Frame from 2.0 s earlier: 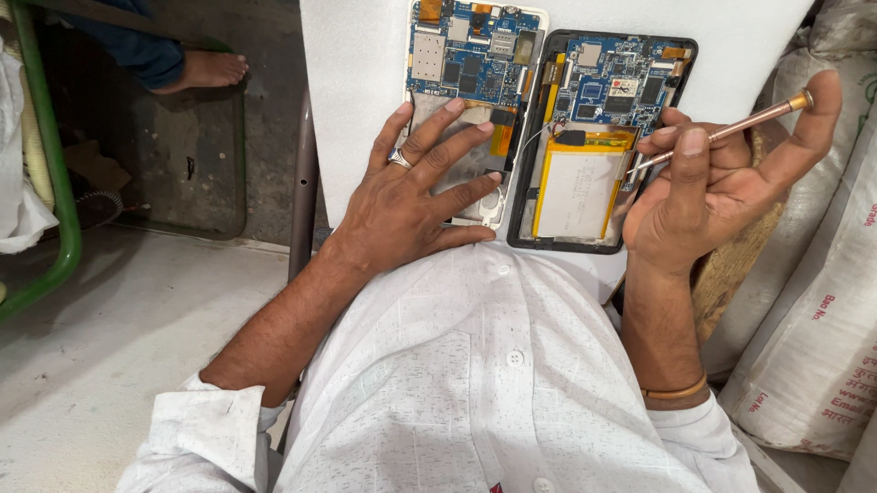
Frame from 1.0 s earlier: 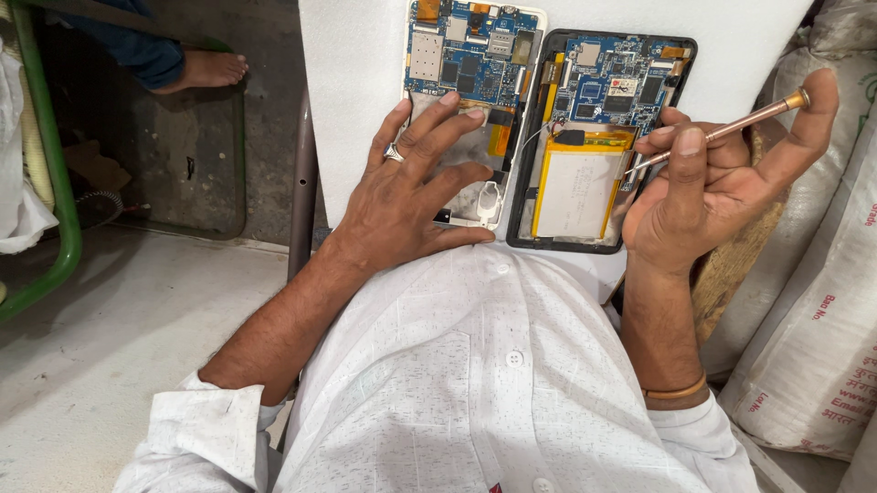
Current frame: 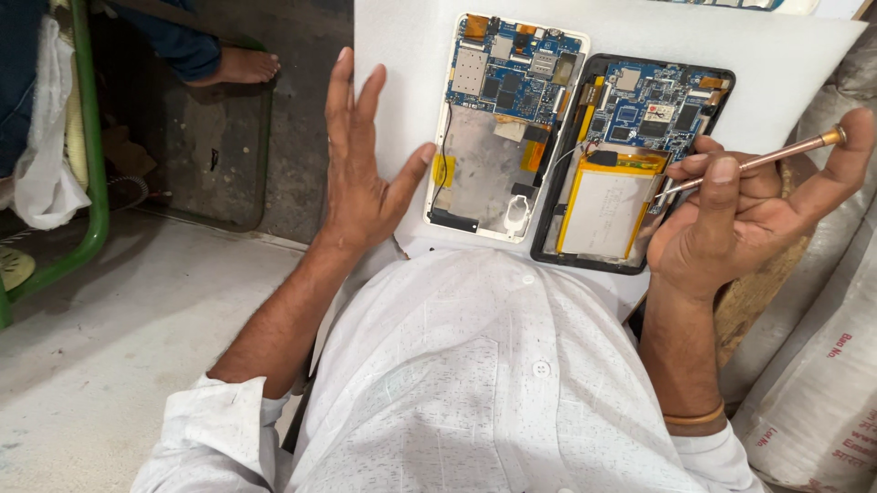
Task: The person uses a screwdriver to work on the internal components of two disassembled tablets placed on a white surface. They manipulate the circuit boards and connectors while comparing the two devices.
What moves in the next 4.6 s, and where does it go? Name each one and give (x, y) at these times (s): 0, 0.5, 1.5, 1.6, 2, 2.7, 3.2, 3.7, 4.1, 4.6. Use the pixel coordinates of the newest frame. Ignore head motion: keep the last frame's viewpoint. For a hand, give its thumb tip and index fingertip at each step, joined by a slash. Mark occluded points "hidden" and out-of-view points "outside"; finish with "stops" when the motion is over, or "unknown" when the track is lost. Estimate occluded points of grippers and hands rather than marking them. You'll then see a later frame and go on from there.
copper-colored precision screwdriver: (752, 164) (750, 169) (727, 180) (731, 180) (725, 184) (725, 183) (734, 179) (795, 140) (811, 86) (829, 88)
left hand: (432, 151)/(379, 81) (424, 145)/(375, 71) (420, 136)/(375, 62) (420, 137)/(379, 62) (424, 131)/(393, 60) (452, 110)/(456, 28) (439, 138)/(443, 79) (534, 273)/(567, 180) (534, 287)/(586, 173) (542, 279)/(584, 173)
right hand: (720, 169)/(840, 140) (727, 160)/(846, 137) (709, 174)/(814, 153) (709, 174)/(813, 154) (711, 176)/(812, 154) (710, 175)/(809, 149) (715, 174)/(813, 144) (773, 129)/outside (790, 93)/outside (831, 93)/outside

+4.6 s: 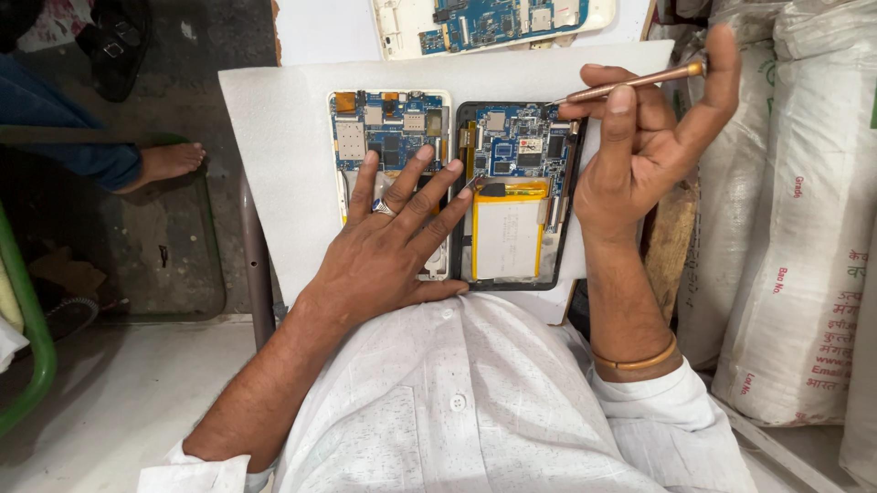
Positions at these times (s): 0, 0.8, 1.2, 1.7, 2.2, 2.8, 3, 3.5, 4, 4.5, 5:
copper-colored precision screwdriver: (629, 85) (651, 75) (639, 75) (636, 73) (655, 77) (645, 78) (635, 79) (632, 89) (622, 92) stops
right hand: (630, 89)/(723, 52) (643, 79)/(750, 43) (631, 81)/(729, 43) (623, 83)/(725, 38) (644, 80)/(740, 47) (612, 85)/(722, 51) (603, 87)/(716, 51) (601, 97)/(702, 62) (588, 102)/(680, 64) (594, 104)/(684, 65) (596, 99)/(690, 58)

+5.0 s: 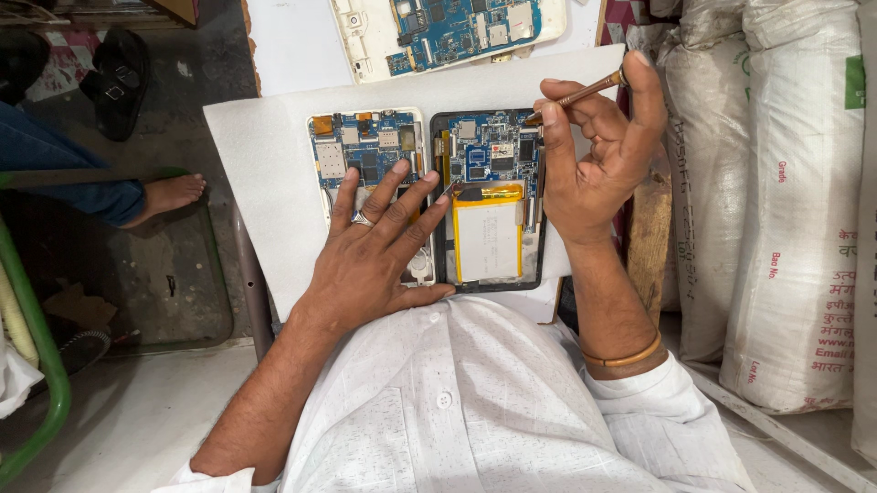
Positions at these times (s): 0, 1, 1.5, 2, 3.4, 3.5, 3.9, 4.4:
copper-colored precision screwdriver: (574, 97) (561, 102) (567, 103) (570, 101) (558, 104) (556, 105) (563, 95) (568, 94)
right hand: (553, 107)/(631, 64) (528, 106)/(593, 70) (549, 115)/(613, 70) (545, 104)/(617, 65) (531, 113)/(586, 76) (533, 116)/(586, 80) (532, 104)/(599, 62) (537, 105)/(611, 62)

